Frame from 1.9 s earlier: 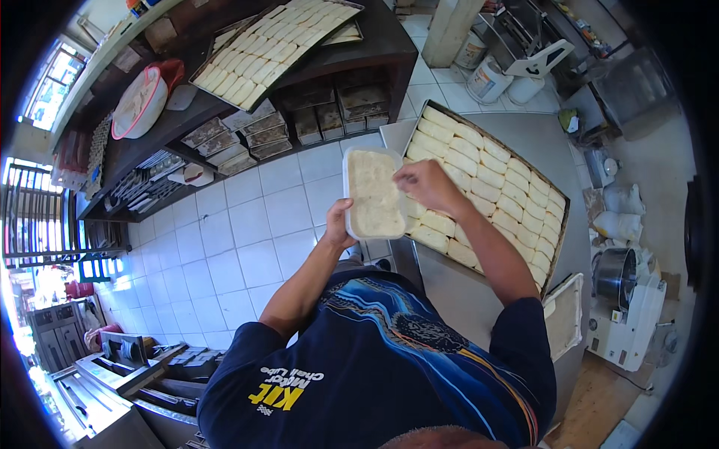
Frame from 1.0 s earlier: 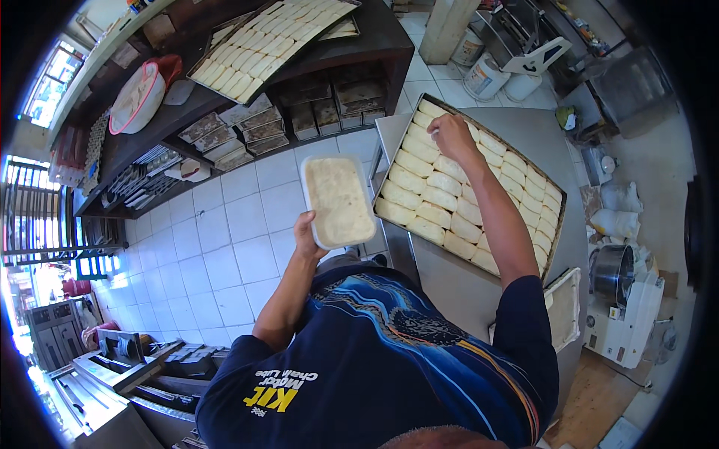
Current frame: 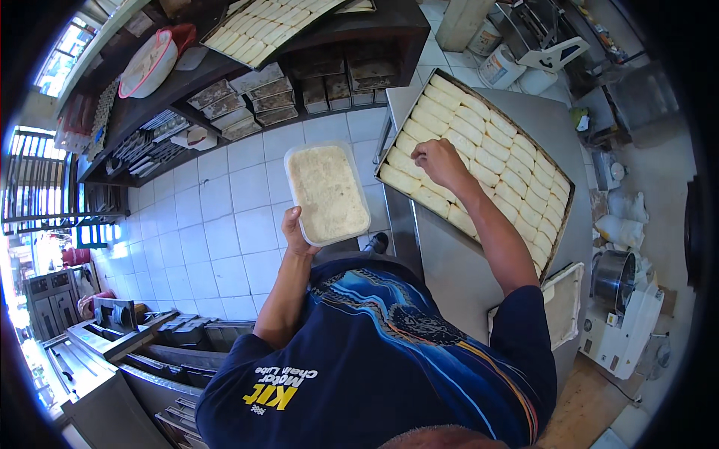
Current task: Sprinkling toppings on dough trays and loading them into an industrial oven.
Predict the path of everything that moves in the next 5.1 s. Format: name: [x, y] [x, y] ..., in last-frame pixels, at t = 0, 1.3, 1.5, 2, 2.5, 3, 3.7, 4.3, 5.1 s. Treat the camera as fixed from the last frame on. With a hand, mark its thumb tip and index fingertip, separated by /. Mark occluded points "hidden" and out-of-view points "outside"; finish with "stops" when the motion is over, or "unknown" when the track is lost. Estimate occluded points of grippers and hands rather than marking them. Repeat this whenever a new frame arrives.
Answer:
clear plastic tub of crumb topping: [327, 193] [423, 127] [412, 127] [352, 141] [361, 143] [388, 133] [440, 151] [430, 159] [405, 170]
left hand: [296, 209]/[318, 188] [408, 134]/[426, 130] [393, 130]/[411, 127] [327, 147]/[347, 138] [334, 151]/[354, 140] [363, 137]/[385, 132] [423, 148]/[438, 149] [407, 159]/[425, 160] unknown
right hand: [424, 157]/[418, 156] [443, 158]/[439, 151] [462, 159]/[456, 153] [478, 153]/[474, 150] [490, 127]/[486, 124] [486, 105]/[482, 102] [443, 126]/[445, 111] [491, 114]/[487, 109] [516, 110]/[514, 107]

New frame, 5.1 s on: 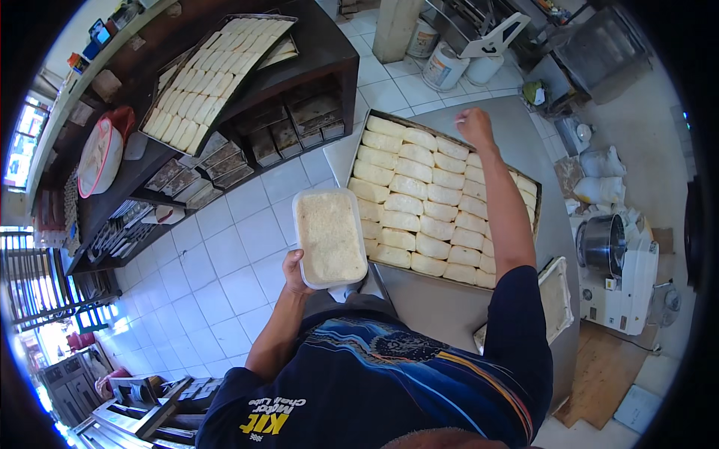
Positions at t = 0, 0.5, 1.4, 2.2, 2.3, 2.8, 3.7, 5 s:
clear plastic tub of crumb topping: [354, 235] [339, 247] [327, 240] [316, 249] [322, 244] [384, 224] [329, 242] [338, 299]
right hand: [462, 125]/[459, 122] [474, 156]/[469, 153] [472, 183]/[468, 180] [467, 216]/[464, 211] [459, 218]/[456, 212] [380, 247]/[378, 232] [498, 246]/[496, 240] [513, 216]/[510, 211]

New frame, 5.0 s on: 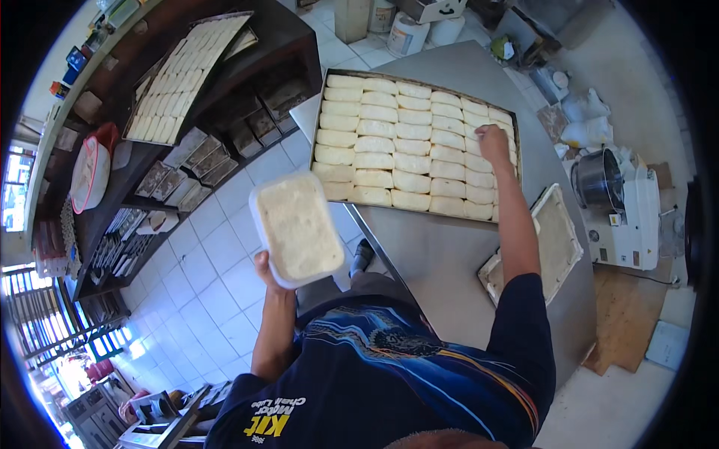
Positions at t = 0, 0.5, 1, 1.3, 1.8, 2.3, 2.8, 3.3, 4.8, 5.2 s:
clear plastic tub of crumb topping: [298, 229] [325, 197] [296, 146] [280, 110] [315, 105] [384, 151] [383, 175] [308, 245] [389, 193] [398, 163]
left hand: [264, 252]/[281, 221] [288, 218]/[313, 193] [259, 153]/[289, 139] [246, 110]/[274, 108] [286, 101]/[312, 108] [358, 150]/[383, 154] [354, 177]/[379, 170] [280, 262]/[302, 238] [356, 185]/[383, 184] [363, 165]/[389, 165]
right hand: [479, 136]/[475, 133] [466, 117]/[463, 114] [452, 97]/[451, 97] [446, 95]/[445, 95] [463, 113]/[462, 109] [387, 175]/[390, 162] [443, 172]/[439, 166] [480, 186]/[477, 181] [468, 129]/[466, 126] [467, 100]/[463, 98]

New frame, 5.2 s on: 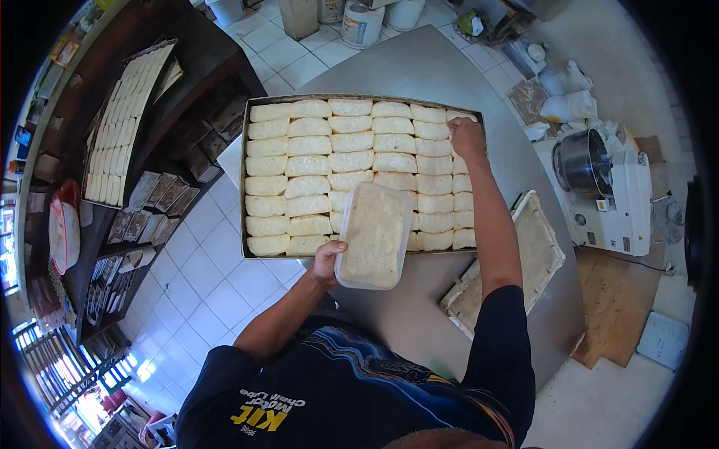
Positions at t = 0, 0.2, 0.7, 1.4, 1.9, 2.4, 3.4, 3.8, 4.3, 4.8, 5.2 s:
clear plastic tub of crumb topping: [374, 236] [356, 252] [428, 239] [438, 237] [440, 243] [413, 244] [356, 235] [358, 240] [385, 222] [430, 209] [437, 249]
left hand: [337, 247]/[365, 236] [331, 265]/[354, 253] [412, 254]/[428, 243] [424, 260]/[434, 232] [425, 265]/[434, 239] [398, 260]/[417, 246] [329, 256]/[351, 234] [331, 258]/[352, 237] [364, 234]/[385, 225] [412, 222]/[426, 213] [416, 261]/[424, 239]
right hand: [450, 131]/[446, 128] [402, 172]/[396, 169] [435, 249]/[428, 229] [435, 257]/[428, 236] [440, 259]/[436, 248] [485, 189]/[480, 179] [469, 131]/[467, 127] [496, 132]/[491, 129] [473, 176]/[470, 169] [443, 236]/[439, 229] [498, 166]/[496, 160]

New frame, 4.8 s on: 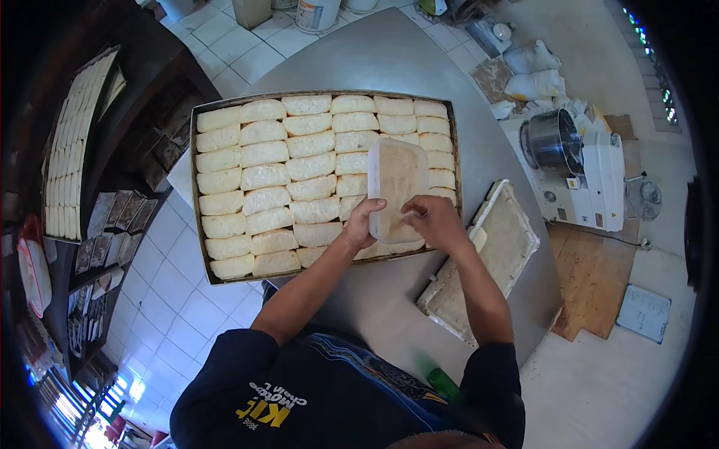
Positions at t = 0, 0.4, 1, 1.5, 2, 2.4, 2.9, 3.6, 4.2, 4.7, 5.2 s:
clear plastic tub of crumb topping: [398, 189] [408, 232] [367, 306] [385, 306] stops
left hand: [378, 205]/[394, 193] [386, 247]/[394, 222] [354, 311]/[353, 292] [233, 302]/[243, 298] [254, 362]/[256, 359] [232, 313]/[228, 305] [257, 332]/[252, 327] unknown
right hand: [415, 218]/[410, 210] [470, 139]/[467, 133] [439, 165]/[436, 157] [488, 184]/[485, 176] [510, 202]/[509, 194] [480, 202]/[476, 193] [473, 214]/[471, 208] [466, 183]/[463, 177] [467, 145]/[462, 141] [455, 113]/[450, 109] [459, 150]/[455, 145]

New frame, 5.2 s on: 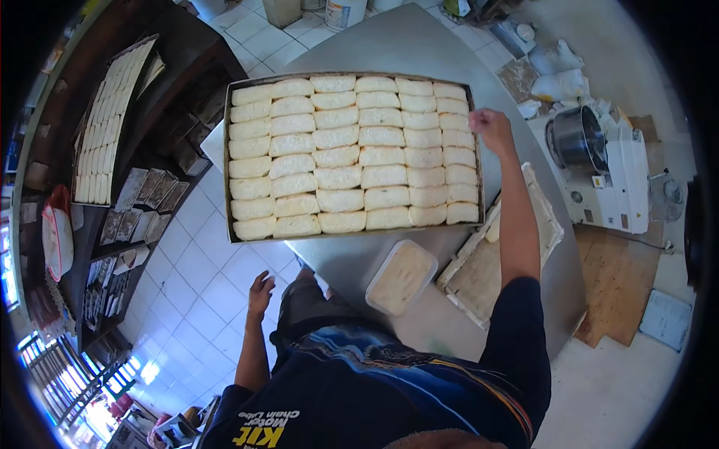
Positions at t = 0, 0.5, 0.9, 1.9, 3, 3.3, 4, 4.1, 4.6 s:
left hand: [271, 280]/[269, 272] [287, 276]/[287, 263] [217, 325]/[216, 309] [109, 391]/[108, 388] [145, 421]/[149, 421] [164, 410]/[168, 408] [155, 444]/[158, 443] [153, 442]/[156, 440] [146, 442]/[149, 440]
right hand: [475, 127]/[471, 122] [414, 279]/[410, 269] [371, 263]/[378, 250] [97, 383]/[107, 391] [103, 392]/[102, 388] [118, 430]/[118, 429] outside stops

